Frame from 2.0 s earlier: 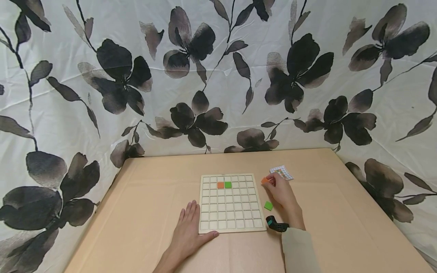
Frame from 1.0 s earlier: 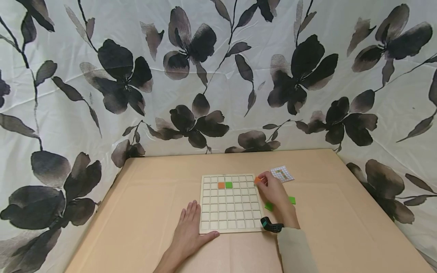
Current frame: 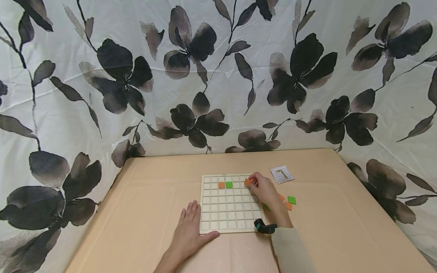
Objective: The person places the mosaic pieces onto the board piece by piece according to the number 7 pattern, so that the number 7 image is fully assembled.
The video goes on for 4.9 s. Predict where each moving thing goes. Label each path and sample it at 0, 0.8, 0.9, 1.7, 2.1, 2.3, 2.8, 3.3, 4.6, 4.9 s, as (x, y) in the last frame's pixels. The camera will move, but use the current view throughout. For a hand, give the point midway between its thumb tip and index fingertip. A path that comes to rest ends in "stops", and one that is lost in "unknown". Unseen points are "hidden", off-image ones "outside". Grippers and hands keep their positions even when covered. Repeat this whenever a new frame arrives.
orange square mosaic tile: (247, 183) (240, 184) (239, 184) (237, 185) stops
right hand: (248, 183) (240, 183) (240, 184) (237, 184) stops

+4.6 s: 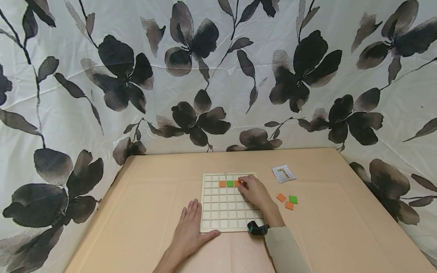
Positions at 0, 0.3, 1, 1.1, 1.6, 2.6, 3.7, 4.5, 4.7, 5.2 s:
right hand: (237, 184) (238, 183) (247, 180) (248, 180) (250, 179) (254, 181) (259, 187) (263, 195) (264, 199) (267, 205)

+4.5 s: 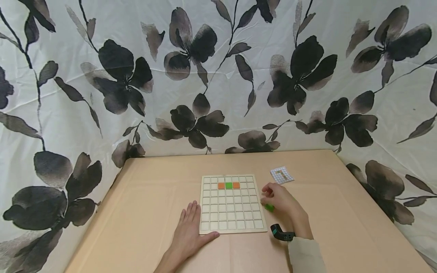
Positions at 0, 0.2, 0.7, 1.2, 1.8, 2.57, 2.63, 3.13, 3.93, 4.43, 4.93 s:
green square mosaic tile: (270, 207) (270, 207) (268, 205) (267, 203) (266, 201) (265, 202) (265, 201) (265, 202) (264, 197) (264, 194) (261, 192)
right hand: (261, 197) (262, 201) (265, 207) (266, 207) (266, 204) (265, 204) (265, 204) (265, 205) (264, 199) (262, 196) (261, 195)

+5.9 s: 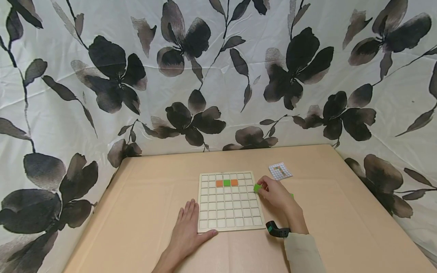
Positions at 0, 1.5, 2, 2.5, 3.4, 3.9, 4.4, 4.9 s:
green square mosaic tile: (257, 188) (241, 189) (238, 189) (236, 189) stops
right hand: (256, 189) (241, 190) (238, 190) stops

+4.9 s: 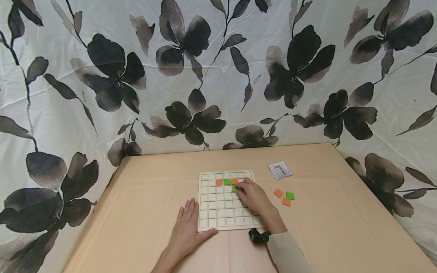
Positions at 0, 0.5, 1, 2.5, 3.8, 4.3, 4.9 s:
right hand: (234, 191) (236, 190) (238, 192) (241, 190) (255, 188) (261, 187) (267, 184)

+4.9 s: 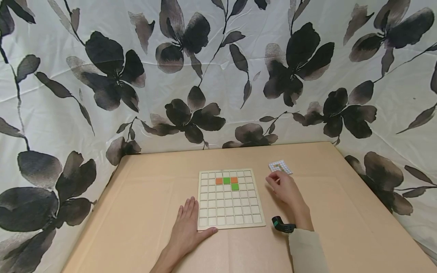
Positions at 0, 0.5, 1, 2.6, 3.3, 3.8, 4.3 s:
right hand: (267, 180) (272, 183) (273, 187) (274, 192) stops

